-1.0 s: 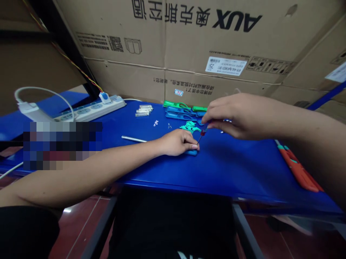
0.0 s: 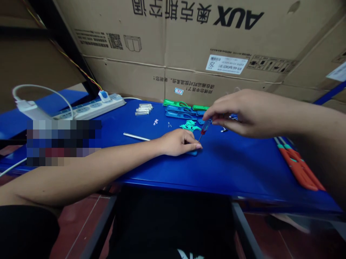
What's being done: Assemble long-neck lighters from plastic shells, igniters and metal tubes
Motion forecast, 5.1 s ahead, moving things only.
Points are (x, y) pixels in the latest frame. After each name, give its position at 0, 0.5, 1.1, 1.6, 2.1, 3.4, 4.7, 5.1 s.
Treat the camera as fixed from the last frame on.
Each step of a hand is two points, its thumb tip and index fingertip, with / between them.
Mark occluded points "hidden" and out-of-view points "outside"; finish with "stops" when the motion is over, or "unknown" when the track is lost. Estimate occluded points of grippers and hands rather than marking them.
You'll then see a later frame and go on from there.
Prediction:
small screwdriver with clear red handle: (203, 132) (204, 134) (203, 134) (202, 136) (204, 135) (199, 129) (198, 136) (199, 136)
left hand: (201, 149)/(201, 152) (200, 151)/(201, 153) (199, 152)/(200, 154) (196, 159)/(203, 151) (199, 151)/(201, 152) (199, 148)/(198, 152) (196, 161)/(196, 149) (196, 161)/(196, 149)
right hand: (214, 124)/(203, 124) (215, 123)/(206, 129) (209, 131)/(203, 126) (200, 127)/(213, 129) (210, 136)/(201, 135) (196, 134)/(200, 129) (201, 131)/(206, 132) (206, 134)/(202, 137)

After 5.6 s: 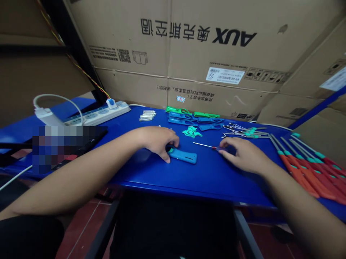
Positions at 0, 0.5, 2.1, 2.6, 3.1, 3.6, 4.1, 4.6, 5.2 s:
blue long-neck lighter: (176, 154) (178, 147) (301, 160) stops
blue plastic lighter half-shell: hidden hidden hidden hidden hidden (181, 121) (184, 118) (185, 118) (198, 163)
metal tube with green collar and wired igniter: hidden hidden hidden hidden hidden hidden hidden (260, 125) (249, 134)
left hand: (169, 163)/(177, 149) (179, 152)/(186, 146) unknown
right hand: (222, 150)/(220, 149) (183, 160)/(177, 146) unknown

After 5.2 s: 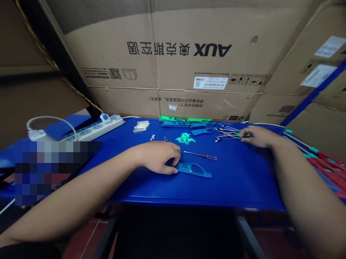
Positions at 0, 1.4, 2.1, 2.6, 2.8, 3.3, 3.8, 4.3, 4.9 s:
blue plastic lighter half-shell: (192, 170) (193, 170) (194, 171) (186, 168) (186, 168) (184, 170) (183, 170) (183, 169) (186, 169)
metal tube with green collar and wired igniter: (242, 135) (207, 158) (213, 166) (216, 181) (216, 181) (216, 183) (197, 173) (197, 173) (200, 173)
left hand: (175, 172)/(175, 167) (180, 165)/(189, 168) (187, 174)/(188, 172) (190, 165)/(189, 164) (187, 164)/(187, 161) (180, 167)/(185, 167) (180, 166)/(185, 167) (184, 164)/(184, 165) (184, 165)/(192, 172)
right hand: (240, 140)/(241, 138) (214, 161)/(211, 160) (216, 171)/(210, 166) (197, 171)/(194, 165) (195, 167)/(192, 166) (191, 167)/(187, 168) (191, 168)/(186, 169) (192, 167)/(185, 171) (201, 175)/(197, 177)

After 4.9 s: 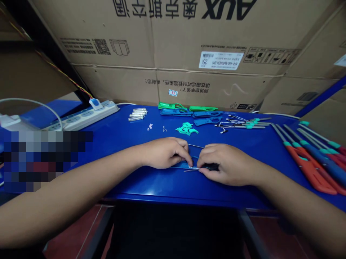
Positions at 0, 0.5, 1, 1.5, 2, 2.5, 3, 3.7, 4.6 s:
blue plastic lighter half-shell: (187, 163) (187, 164) (190, 165) (192, 165) (192, 166) (193, 166) (194, 166) (196, 166) (198, 165)
metal tube with green collar and wired igniter: (203, 169) (200, 170) (202, 172) (203, 171) (202, 172) (203, 171) (204, 171) (212, 169) (215, 166)
left hand: (184, 159)/(194, 167) (180, 160)/(191, 171) (178, 175)/(190, 172) (185, 175)/(189, 173) (186, 174)/(190, 172) (187, 174)/(191, 173) (187, 175)/(190, 174) (188, 174)/(197, 165) (197, 176)/(210, 170)
right hand: (204, 171)/(199, 172) (200, 171)/(193, 173) (202, 174)/(196, 175) (204, 164)/(202, 165) (205, 176)/(198, 178) (208, 173)/(198, 173) (209, 173)/(200, 175) (214, 173)/(203, 165) (214, 163)/(205, 167)

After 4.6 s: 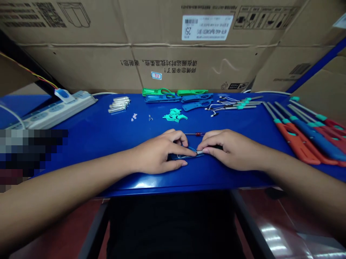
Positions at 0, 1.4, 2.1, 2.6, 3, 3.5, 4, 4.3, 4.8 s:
blue plastic lighter half-shell: (187, 153) (188, 152) (184, 148) (183, 147) (184, 147) (185, 148) (182, 146) (180, 148) (181, 150)
metal tube with green collar and wired igniter: (204, 152) (207, 150) (200, 147) (198, 145) (198, 145) (200, 146) (199, 147) (195, 149) (193, 150)
left hand: (186, 164)/(199, 157) (187, 165)/(200, 157) (183, 156)/(195, 150) (181, 153)/(193, 148) (180, 153)/(193, 148) (182, 154)/(192, 147) (176, 145)/(181, 145) (174, 151)/(182, 151) (178, 166)/(183, 163)
right hand: (203, 149)/(194, 154) (205, 151)/(199, 153) (199, 146)/(194, 150) (197, 143)/(191, 147) (198, 142)/(193, 147) (199, 145)/(193, 148) (198, 148)/(189, 149) (198, 148)/(188, 151) (197, 148)/(186, 153)

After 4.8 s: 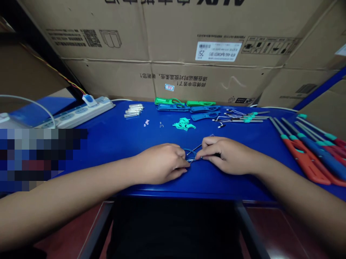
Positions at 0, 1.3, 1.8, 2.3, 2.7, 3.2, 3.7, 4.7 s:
blue plastic lighter half-shell: (189, 156) (175, 160) (176, 160) (179, 161) (177, 161) (175, 161) (173, 162) (179, 157)
metal tube with green collar and wired igniter: (201, 158) (209, 158) (203, 157) (204, 159) (196, 160) (218, 163) (213, 161) (202, 158)
green plastic lighter trigger: hidden (183, 139) (184, 156) (185, 157) (180, 158) (180, 158) (179, 158) (182, 156)
left hand: (185, 172)/(190, 170) (184, 142)/(183, 138) (174, 169)/(180, 150) (171, 166)/(177, 157) (171, 167)/(178, 157) (172, 167)/(180, 157) (175, 166)/(182, 156) (170, 156)/(176, 155)
right hand: (204, 156)/(193, 160) (187, 141)/(186, 139) (194, 157)/(190, 160) (194, 159)/(191, 163) (191, 163)/(188, 165) (181, 163)/(187, 164) (179, 160)/(187, 163) (199, 155)/(194, 156)

